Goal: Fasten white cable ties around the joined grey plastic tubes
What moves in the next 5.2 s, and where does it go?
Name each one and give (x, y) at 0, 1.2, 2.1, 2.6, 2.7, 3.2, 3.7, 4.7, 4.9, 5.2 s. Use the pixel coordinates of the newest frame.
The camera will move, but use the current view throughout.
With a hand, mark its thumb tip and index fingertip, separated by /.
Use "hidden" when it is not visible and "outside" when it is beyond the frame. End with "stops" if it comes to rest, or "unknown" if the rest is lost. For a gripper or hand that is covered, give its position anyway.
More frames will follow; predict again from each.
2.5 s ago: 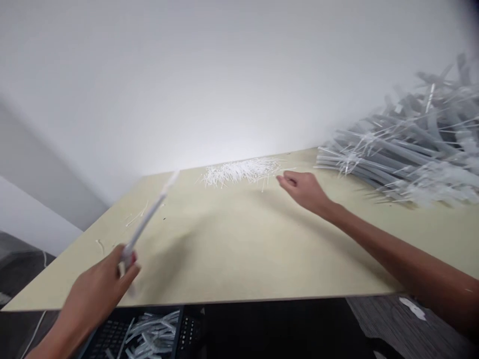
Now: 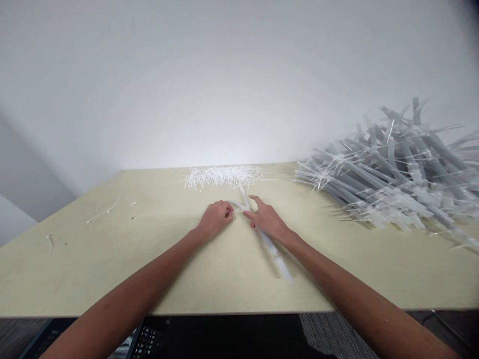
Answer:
grey Y-shaped plastic tube: (260, 228) (248, 241) (247, 244) (248, 244) (249, 245) (251, 245) (253, 248) (251, 245) (252, 243) (254, 241)
white cable tie: (237, 211) (241, 215) (237, 211) (242, 216) (241, 215) (238, 209) (241, 212) (246, 217) stops
left hand: (233, 213)/(230, 211) (235, 215)/(234, 219) (231, 211)/(231, 216) (236, 214)/(236, 219) (235, 213)/(235, 217) (232, 209)/(234, 212) (237, 212)/(240, 216) (244, 221)/(244, 221) stops
right hand: (246, 212)/(249, 197) (257, 215)/(247, 206) (253, 212)/(246, 205) (254, 213)/(249, 205) (254, 213)/(249, 207) (253, 214)/(248, 206) (251, 213)/(247, 209) (251, 216)/(248, 213) (251, 219)/(247, 216) (251, 216)/(248, 217)

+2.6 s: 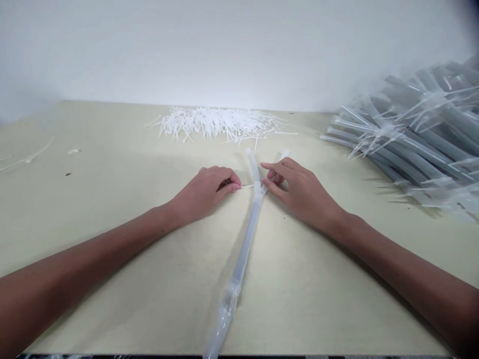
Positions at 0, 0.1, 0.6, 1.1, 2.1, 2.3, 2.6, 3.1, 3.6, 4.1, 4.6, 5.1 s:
grey Y-shaped plastic tube: (251, 227) (253, 228) (256, 229) (258, 234) (258, 234) (260, 233) (266, 231) stops
white cable tie: (246, 185) (246, 184) (241, 173) (246, 179) (254, 188) (257, 192) (254, 192) (254, 188) (251, 190) (250, 187) (244, 197) (242, 199)
left hand: (237, 182)/(236, 189) (235, 180)/(234, 186) (232, 173)/(233, 178) (238, 178)/(242, 184) (250, 195)/(249, 194) (250, 197)/(247, 199) (248, 194)/(246, 196) (249, 193)/(248, 192) (250, 190)/(243, 191) (246, 187)/(243, 189) (237, 172)/(211, 182) (232, 161)/(212, 183)
right hand: (267, 182)/(259, 167) (266, 182)/(258, 170) (265, 183)/(257, 170) (262, 182)/(255, 175) (263, 188)/(258, 181) (263, 194)/(256, 187) (264, 189)/(259, 189) (265, 186)/(251, 184) (261, 192)/(244, 190) (262, 191)/(246, 183) stops

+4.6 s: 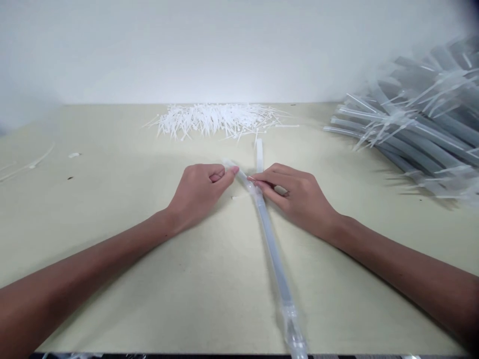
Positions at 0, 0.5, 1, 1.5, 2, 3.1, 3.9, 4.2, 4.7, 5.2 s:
left hand: (236, 169)/(208, 181) (229, 158)/(210, 181) (242, 176)/(219, 194) (247, 202)/(231, 196) (242, 198)/(234, 196) (243, 194)/(234, 195) (237, 193)/(240, 192) (240, 186)/(239, 189) (240, 190)/(242, 189) (238, 192)/(240, 183)
right hand: (262, 184)/(248, 181) (261, 184)/(248, 181) (260, 184)/(246, 182) (261, 185)/(246, 181) (261, 187)/(243, 180) (266, 193)/(242, 191) (266, 192)/(245, 183) (265, 190)/(250, 184) (264, 192)/(247, 187) (264, 194)/(246, 191)

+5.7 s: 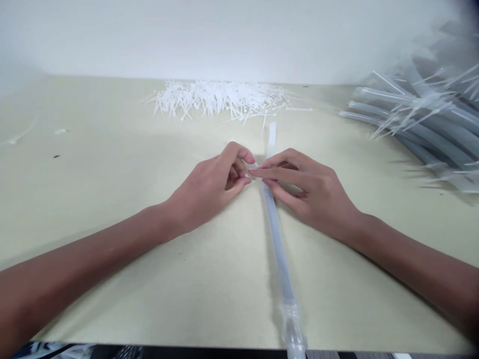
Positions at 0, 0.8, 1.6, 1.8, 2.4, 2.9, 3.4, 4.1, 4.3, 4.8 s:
grey Y-shaped plastic tube: (273, 216) (273, 218) (274, 217) (274, 216) (273, 217) (274, 219) (273, 220) (252, 203) (264, 200) (279, 212)
white cable tie: (254, 178) (255, 180) (256, 180) (255, 179) (256, 177) (257, 180) (268, 170) (250, 165) (251, 168) (258, 168)
left hand: (246, 179)/(251, 165) (246, 180)/(253, 164) (248, 181)/(255, 165) (249, 182)/(254, 166) (248, 181)/(254, 168) (247, 180)/(254, 179) (252, 180)/(264, 179) (240, 167)/(257, 163) (240, 170)/(257, 163) (238, 167)/(247, 168)
right hand: (274, 182)/(251, 176) (271, 183)/(250, 180) (271, 182)/(253, 182) (273, 180)/(253, 180) (275, 183)/(250, 177) (275, 187)/(254, 165) (277, 175)/(263, 146) (273, 162)/(268, 137) (277, 162)/(270, 135) (274, 159)/(266, 147)

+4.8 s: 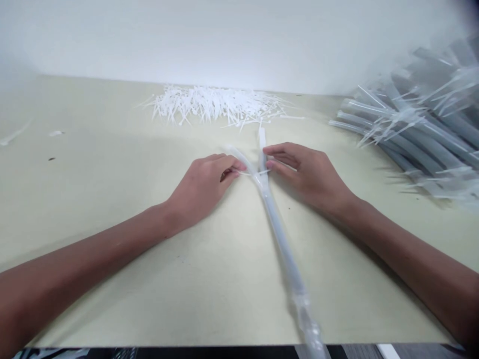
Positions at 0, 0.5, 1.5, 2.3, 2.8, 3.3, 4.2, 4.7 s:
grey Y-shaped plastic tube: (273, 215) (284, 214) (275, 211) (271, 208) (272, 206) (275, 210) stops
left hand: (236, 173)/(244, 173) (244, 182)/(250, 183) (247, 181)/(251, 181) (245, 176)/(241, 179) (239, 171)/(236, 176) (241, 170)/(242, 176) (244, 172)/(240, 178) (245, 172)/(241, 179)
right hand: (269, 165)/(262, 154) (264, 195)/(257, 162) (273, 168)/(262, 154) (270, 165)/(263, 161) (266, 167)/(256, 168) (264, 172)/(250, 173) stops

